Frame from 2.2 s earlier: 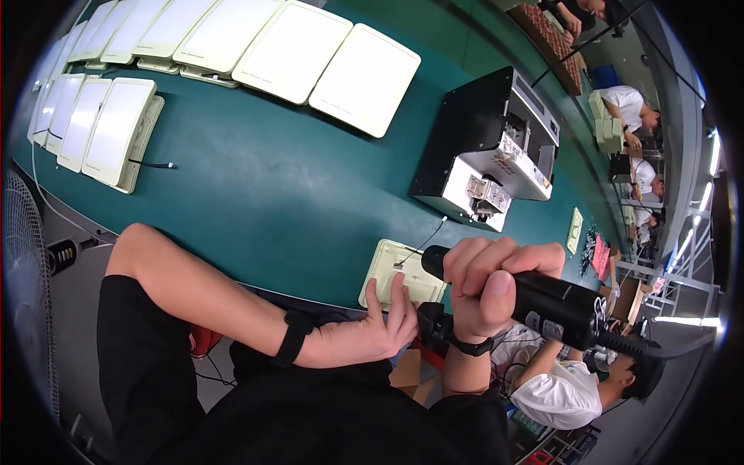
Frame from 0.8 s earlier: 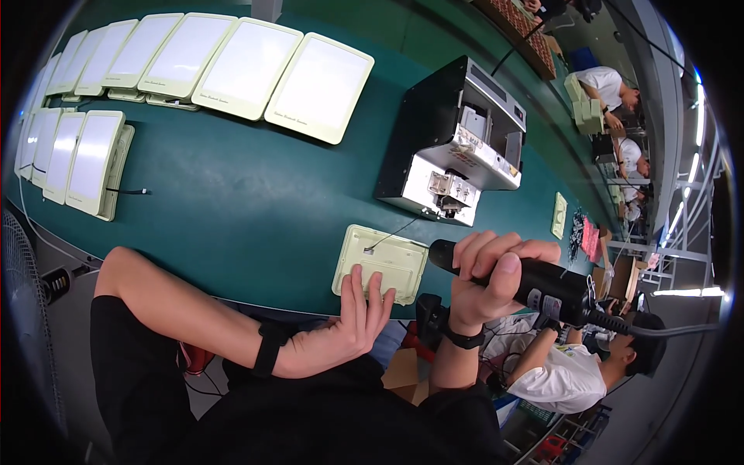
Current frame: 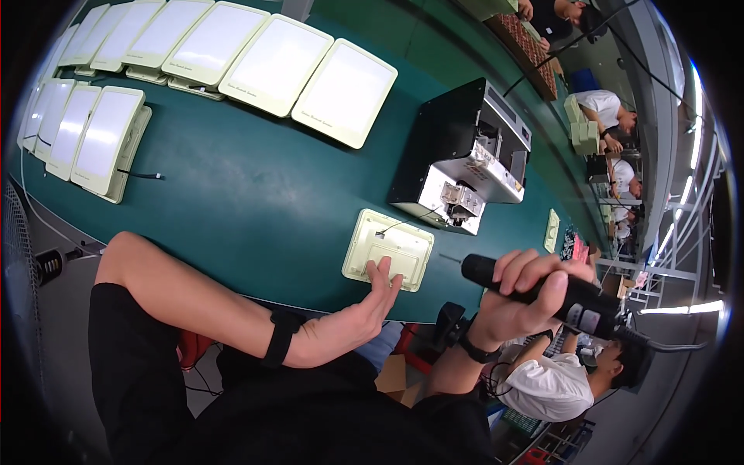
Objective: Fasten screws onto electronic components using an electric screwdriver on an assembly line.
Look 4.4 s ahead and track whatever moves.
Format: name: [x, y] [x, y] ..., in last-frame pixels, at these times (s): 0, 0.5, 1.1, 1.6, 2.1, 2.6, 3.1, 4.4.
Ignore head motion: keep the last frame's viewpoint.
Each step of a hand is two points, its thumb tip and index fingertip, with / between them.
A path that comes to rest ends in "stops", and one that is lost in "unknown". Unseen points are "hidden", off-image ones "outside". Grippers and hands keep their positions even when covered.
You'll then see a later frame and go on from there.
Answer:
black electric screwdriver: [549, 295] [530, 301] [563, 303] [519, 296] [469, 289] [501, 307] [552, 267] [512, 335]
pale green panel housing with wire: [388, 251] [396, 251] [395, 251] [386, 248] [373, 245] [388, 244] [401, 249] [408, 246]
left hand: [364, 305]/[392, 278] [363, 308]/[393, 277] [362, 303]/[395, 276] [363, 300]/[396, 275] [359, 304]/[345, 291] [367, 306]/[385, 279] [375, 307]/[384, 283] [371, 306]/[354, 301]
right hand: [564, 274]/[570, 265] [533, 281]/[535, 275] [573, 280]/[573, 272] [535, 280]/[540, 262] [448, 273]/[468, 248] [494, 294]/[508, 268] [565, 241]/[568, 238] [510, 327]/[517, 316]

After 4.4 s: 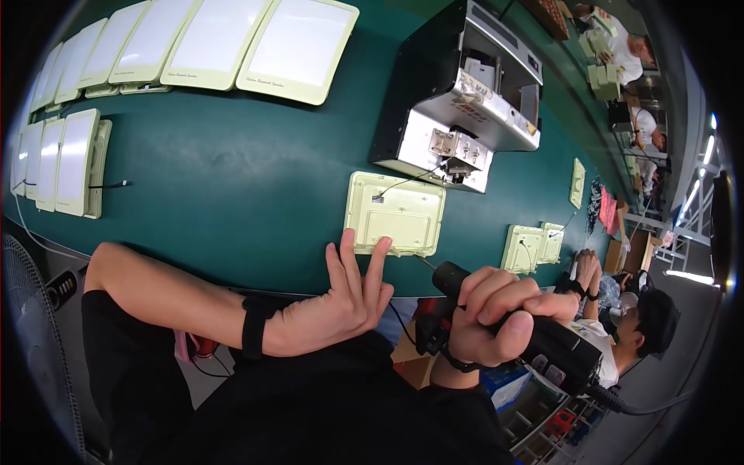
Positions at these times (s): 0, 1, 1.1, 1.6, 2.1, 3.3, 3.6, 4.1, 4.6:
black electric screwdriver: [525, 331] [591, 248] [555, 340] [482, 349] [491, 352] [569, 410] [625, 353] [595, 255] [553, 274]
pale green panel housing with wire: [394, 215] [398, 217] [400, 218] [398, 219] [381, 227] [125, 168] stops
pale green panel housing with wire: [522, 249] [522, 249] [522, 249] [522, 249] [522, 249] [494, 253] [419, 264] [391, 252] [393, 253]
left hand: [368, 283]/[346, 281] [328, 239]/[348, 218] [332, 240]/[352, 220] [340, 244]/[347, 233] [340, 254]/[350, 226] [451, 287]/[474, 264] [378, 310]/[388, 285] [371, 302]/[406, 275] [367, 296]/[403, 267]
right hand: [523, 323]/[535, 304] [626, 224]/[621, 210] [576, 329]/[587, 296] [465, 332]/[494, 307] [497, 352]/[512, 329] [576, 437]/[588, 409] [642, 359]/[651, 324] [612, 226]/[618, 203] [540, 247]/[556, 231]

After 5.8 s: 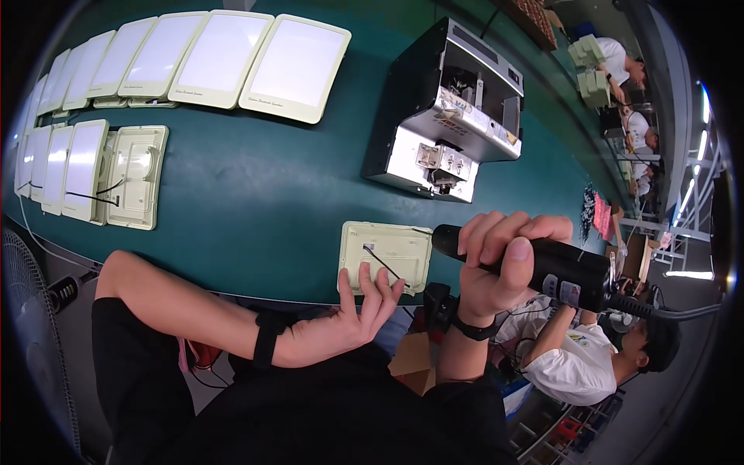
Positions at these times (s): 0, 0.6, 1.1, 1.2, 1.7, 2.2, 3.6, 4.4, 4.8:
black electric screwdriver: [529, 263] [561, 251] [509, 248] [504, 254] [543, 284] [552, 264] [538, 288] [577, 238] [473, 289]
pale green panel housing with wire: [385, 257] [385, 252] [381, 249] [380, 249] [377, 245] [379, 241] [400, 240] [387, 238] [376, 232]
left hand: [363, 301]/[395, 277] [366, 297]/[399, 274] [369, 300]/[391, 275] [368, 302]/[395, 278] [369, 300]/[394, 269] [365, 293]/[392, 265] [365, 297]/[393, 264] [373, 293]/[405, 265] [368, 294]/[389, 264]
right hand: [520, 242]/[530, 227] [569, 223]/[580, 200] [481, 218]/[508, 205] [474, 221]/[502, 209] [544, 262]/[560, 243] [570, 235]/[578, 224] [534, 263]/[541, 259] [586, 201]/[597, 187] [444, 269]/[473, 234]

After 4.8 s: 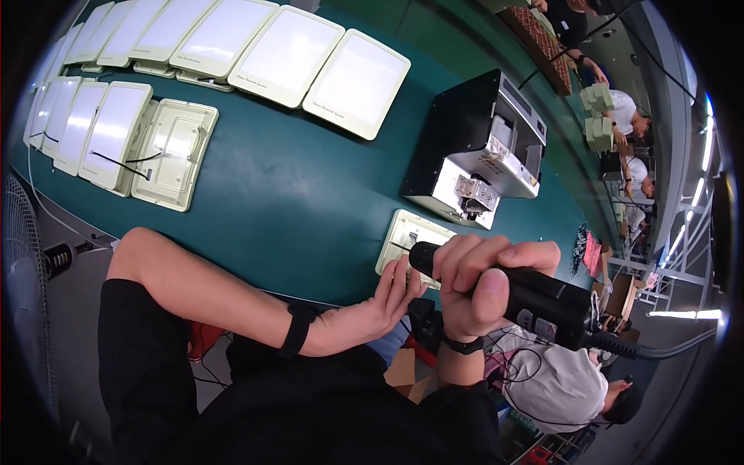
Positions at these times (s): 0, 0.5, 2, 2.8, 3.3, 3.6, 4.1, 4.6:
black electric screwdriver: [511, 293] [507, 292] [529, 343] [579, 335] [561, 311] [518, 332] [504, 331] [547, 379]
pale green panel housing with wire: [413, 244] [412, 243] [416, 247] [427, 248] [424, 241] [427, 244] [426, 244] [376, 283]
left hand: [385, 301]/[409, 275] [382, 306]/[395, 277] [389, 303]/[383, 296] [414, 302]/[427, 274] [379, 257]/[395, 218] [382, 260]/[397, 223] [379, 266]/[398, 226] [334, 301]/[339, 268]
right hand: [495, 275]/[512, 253] [483, 266]/[497, 253] [531, 335]/[535, 319] [594, 328]/[601, 305] [574, 293]/[577, 279] [505, 318]/[523, 300] [474, 308]/[501, 301] [564, 391]/[567, 368]

